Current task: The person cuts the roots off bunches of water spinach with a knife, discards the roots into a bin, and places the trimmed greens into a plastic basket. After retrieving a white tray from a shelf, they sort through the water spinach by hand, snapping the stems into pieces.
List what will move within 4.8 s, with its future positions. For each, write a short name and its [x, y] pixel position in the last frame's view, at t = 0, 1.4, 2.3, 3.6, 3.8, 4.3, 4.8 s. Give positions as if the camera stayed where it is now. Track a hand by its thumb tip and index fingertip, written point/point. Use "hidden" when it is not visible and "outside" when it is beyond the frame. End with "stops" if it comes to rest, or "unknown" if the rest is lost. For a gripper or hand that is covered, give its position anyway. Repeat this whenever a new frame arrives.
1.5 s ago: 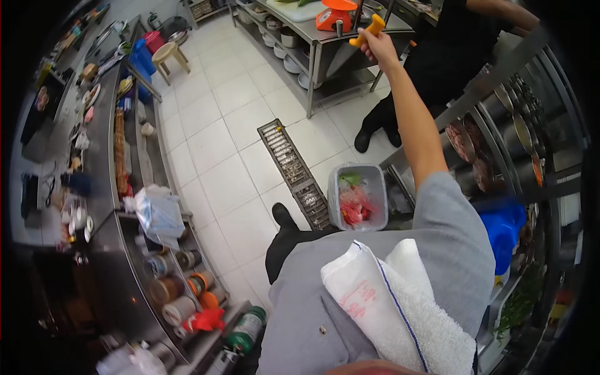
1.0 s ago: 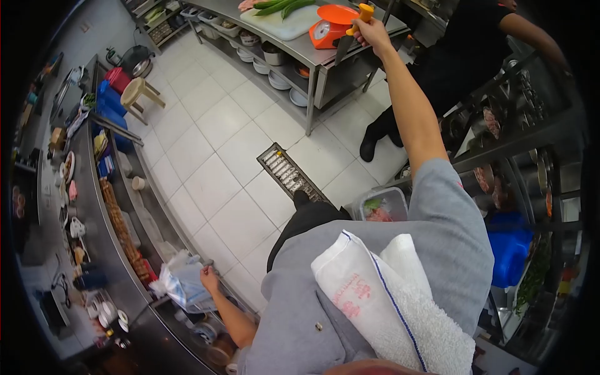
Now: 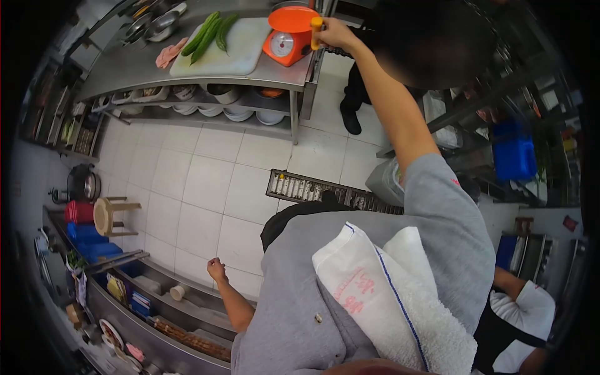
knife with yellow handle: [316, 34] [362, 68] hidden hidden hidden hidden hidden
left hand: [216, 257]/[217, 258] [406, 196]/[399, 194] [505, 218]/[502, 216] [540, 179]/[541, 174] [540, 180]/[541, 175] [536, 164]/[536, 161] [539, 173]/[538, 172]
right hand: [311, 35]/[311, 31] [435, 250]/[431, 252] [457, 278]/[455, 278] [546, 197]/[545, 197] stops

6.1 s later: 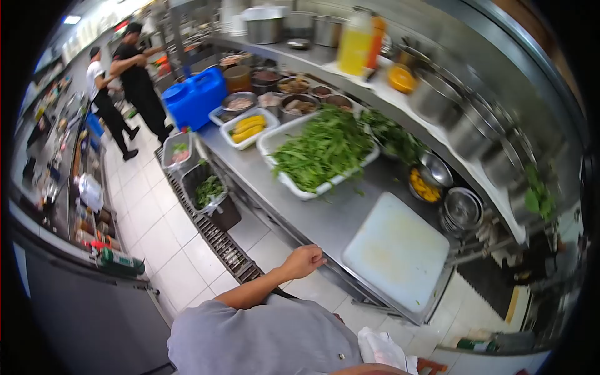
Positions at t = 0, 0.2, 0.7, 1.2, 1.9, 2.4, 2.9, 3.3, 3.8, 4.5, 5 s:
left hand: [324, 261]/[313, 259] [260, 247]/[256, 248] [171, 199]/[164, 205] [140, 215]/[138, 217] [135, 186]/[135, 186] [160, 237]/[163, 236] [197, 285]/[196, 281] [243, 336]/[244, 334] outside outside unknown
right hand: [325, 327]/[328, 323] [318, 299]/[321, 295] [253, 253]/[256, 250] [216, 216]/[218, 216] [181, 247]/[187, 247] [160, 305]/[165, 305] [157, 341]/[162, 342] [164, 353]/[170, 356] outside unknown

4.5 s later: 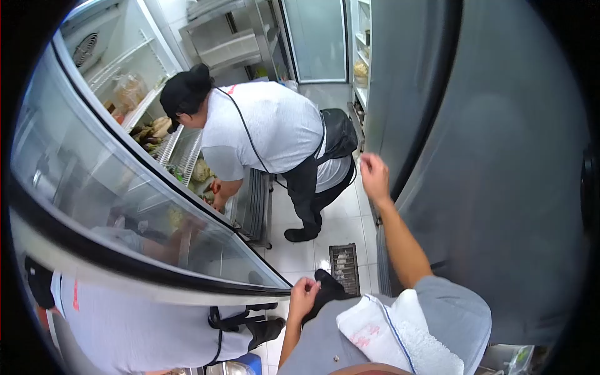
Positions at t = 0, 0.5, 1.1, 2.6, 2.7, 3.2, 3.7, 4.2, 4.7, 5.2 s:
left hand: [318, 283]/[313, 287] [296, 226]/[293, 230] [329, 163]/[326, 162] [340, 108]/[340, 106] [340, 105]/[339, 103] [330, 111]/[330, 115] [309, 102]/[310, 107] [304, 78]/[303, 82] [290, 68]/[290, 70] [290, 9]/[284, 10]
right hand: [362, 162]/[361, 156] [311, 100]/[313, 93] [313, 102]/[312, 94] [320, 88]/[314, 91] [319, 89]/[313, 93] [310, 73]/[299, 77] [308, 47]/[299, 45] [321, 45]/[318, 46] outside outside

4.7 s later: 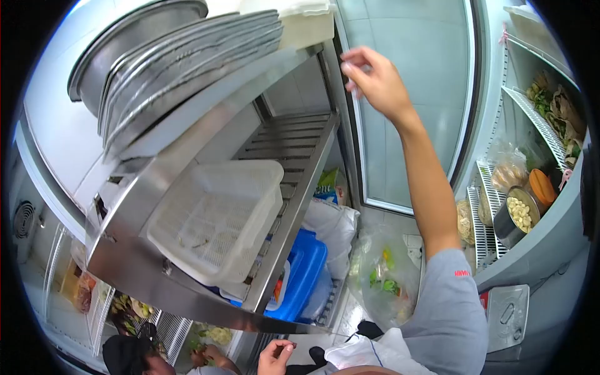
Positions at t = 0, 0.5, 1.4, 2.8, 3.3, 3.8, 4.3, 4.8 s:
empty white plastic tray: [305, 26] [298, 27] [307, 27] hidden hidden [412, 148] hidden hidden
left hand: [291, 346]/[292, 345] [269, 285]/[243, 283] [297, 5]/outside unknown
right hand: [347, 66]/[344, 61] [277, 13]/[276, 9] [311, 14]/[313, 14] unknown

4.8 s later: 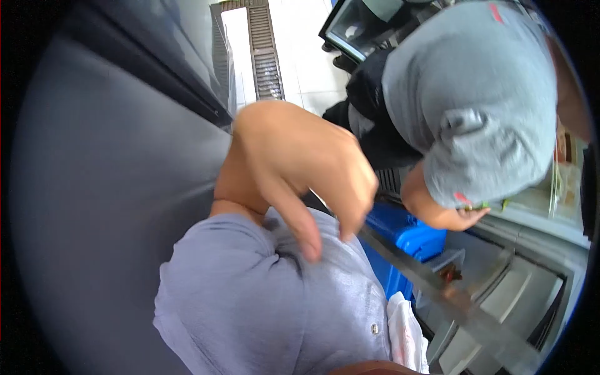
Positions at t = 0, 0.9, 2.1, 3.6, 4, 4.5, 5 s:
left hand: [297, 258]/[334, 236] outside/[277, 1] outside outside stops
right hand: [444, 250]/[446, 244] [460, 35]/[462, 34] outside unknown

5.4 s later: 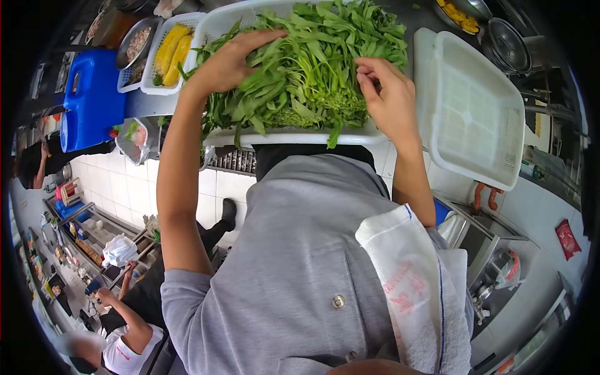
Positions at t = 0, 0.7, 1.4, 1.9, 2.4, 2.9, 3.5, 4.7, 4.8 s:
water spinach stalk: hidden hidden hidden hidden hidden [347, 45] [329, 28] [210, 86] [213, 82]
left hand: [264, 66]/[285, 31] [256, 56]/[270, 28] [317, 43]/[319, 32] outside [215, 21]/[226, 4] [161, 40]/[180, 8] [327, 33]/[321, 20] [195, 66]/[205, 65] [202, 71]/[214, 67]
right hand: [360, 78]/[359, 65] [330, 48]/[333, 42] [342, 50]/[338, 40] [342, 66]/[347, 57] [358, 37]/[358, 29] [390, 26]/[390, 17] [354, 9]/outside [207, 64]/[214, 53] [205, 62]/[212, 54]

